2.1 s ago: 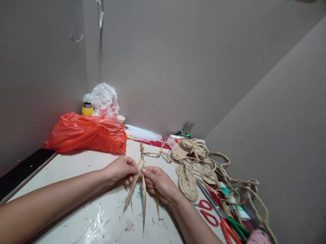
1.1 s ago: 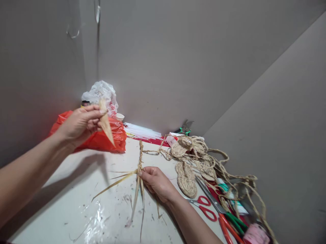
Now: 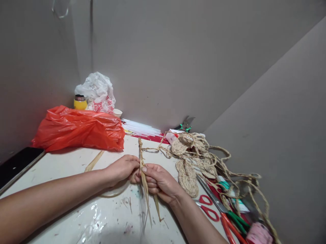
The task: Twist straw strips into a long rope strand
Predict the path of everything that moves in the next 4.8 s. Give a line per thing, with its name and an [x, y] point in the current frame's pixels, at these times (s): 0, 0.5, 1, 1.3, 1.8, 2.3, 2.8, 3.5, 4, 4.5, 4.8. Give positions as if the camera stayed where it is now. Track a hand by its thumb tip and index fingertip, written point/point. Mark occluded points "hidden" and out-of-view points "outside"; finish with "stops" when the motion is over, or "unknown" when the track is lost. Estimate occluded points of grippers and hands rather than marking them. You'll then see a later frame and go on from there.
left hand: [140, 166]/[141, 169] [141, 161]/[134, 167] [141, 165]/[140, 169] [141, 165]/[140, 170] [142, 166]/[141, 169] [141, 167]/[141, 165] [140, 168]/[141, 167] [145, 172]/[142, 170] [144, 168]/[141, 165] [145, 171]/[143, 166] [143, 170]/[145, 170]
right hand: [142, 168]/[146, 175] [142, 170]/[146, 177] [142, 172]/[144, 177] [140, 172]/[139, 175] [141, 175]/[139, 176] [138, 173]/[145, 181] [142, 169]/[144, 180] [139, 179]/[137, 187] [150, 161]/[148, 164] [141, 167]/[143, 178] [141, 166]/[144, 179]

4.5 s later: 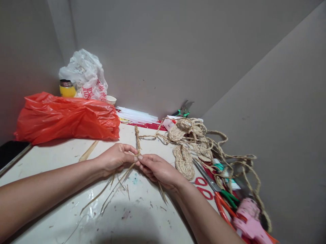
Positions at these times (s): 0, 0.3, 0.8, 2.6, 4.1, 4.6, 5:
left hand: [141, 159]/[138, 154] [139, 158]/[141, 158] [138, 165]/[140, 159] [138, 162]/[131, 169] [135, 172]/[130, 179] [130, 221]/[120, 230] [137, 163]/[135, 171]
right hand: [137, 156]/[139, 167] [136, 154]/[140, 167] [135, 158]/[140, 174] [134, 172]/[133, 185] [134, 161]/[142, 174] [133, 164]/[135, 172] [134, 162]/[138, 173]

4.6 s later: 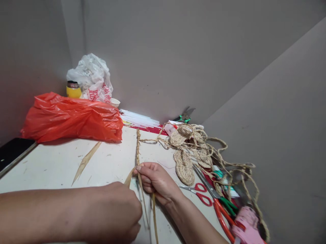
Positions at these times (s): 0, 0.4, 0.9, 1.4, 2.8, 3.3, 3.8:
left hand: [132, 223]/[123, 230] [139, 165]/[137, 173] [138, 168]/[136, 176] [138, 169]/[134, 175] [138, 169]/[134, 176] [133, 194]/[133, 192] [139, 154]/[137, 160]
right hand: [136, 166]/[137, 174] [137, 164]/[140, 175] [135, 169]/[139, 177] [141, 170]/[146, 181] [139, 164]/[147, 178] [135, 166]/[144, 179] [139, 164]/[140, 174]

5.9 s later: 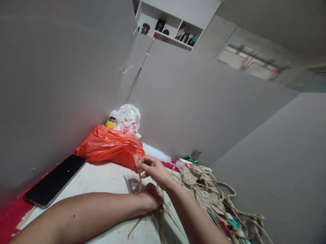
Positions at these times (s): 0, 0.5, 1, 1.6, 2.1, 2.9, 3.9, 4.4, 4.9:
braided straw rope with loose ends: hidden [163, 192] [168, 189] [168, 190] [167, 190] [164, 187] stops
wide tapered straw strip: [139, 172] [190, 202] [188, 207] [183, 206] [179, 206] hidden hidden hidden hidden
right hand: [138, 166]/[139, 168] [180, 193]/[181, 198] [177, 201]/[177, 205] [172, 206]/[174, 211] [170, 205]/[169, 211] [167, 204]/[164, 210] [168, 191]/[169, 208] [166, 194]/[166, 206] [164, 196]/[173, 213]

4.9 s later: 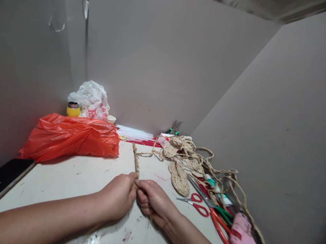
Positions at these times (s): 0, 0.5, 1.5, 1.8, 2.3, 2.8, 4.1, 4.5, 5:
left hand: [138, 190]/[142, 188] [135, 183]/[137, 176] [134, 186]/[134, 197] [135, 185]/[131, 193] [137, 188]/[132, 193] [142, 190]/[134, 193] [132, 201]/[128, 204] outside [136, 184]/[134, 194]
right hand: [135, 180]/[145, 196] [134, 183]/[144, 192] [132, 185]/[135, 200] [135, 189]/[137, 202] [140, 188]/[144, 200] [133, 213]/[137, 228] [134, 186]/[142, 200] [133, 189]/[132, 198] [134, 185]/[135, 197]

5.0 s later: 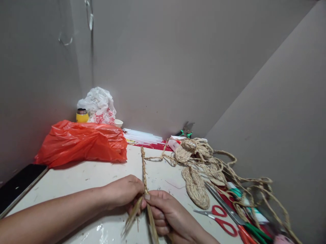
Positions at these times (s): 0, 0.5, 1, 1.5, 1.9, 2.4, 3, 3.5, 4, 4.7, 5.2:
left hand: [145, 193]/[144, 204] [142, 192]/[140, 207] [144, 198]/[140, 205] [148, 203]/[141, 204] [148, 203]/[145, 206] [142, 202]/[138, 213] outside [147, 185]/[142, 200] [151, 199]/[146, 213] [147, 202]/[140, 209] [153, 205]/[149, 213]
right hand: [143, 194]/[144, 208] [140, 196]/[141, 212] [148, 198]/[152, 212] [142, 231]/outside [146, 188]/[146, 206] [145, 200]/[148, 215] [143, 196]/[145, 210] [143, 189]/[143, 199] [146, 202]/[140, 214] [147, 206]/[147, 226] [153, 205]/[163, 224]

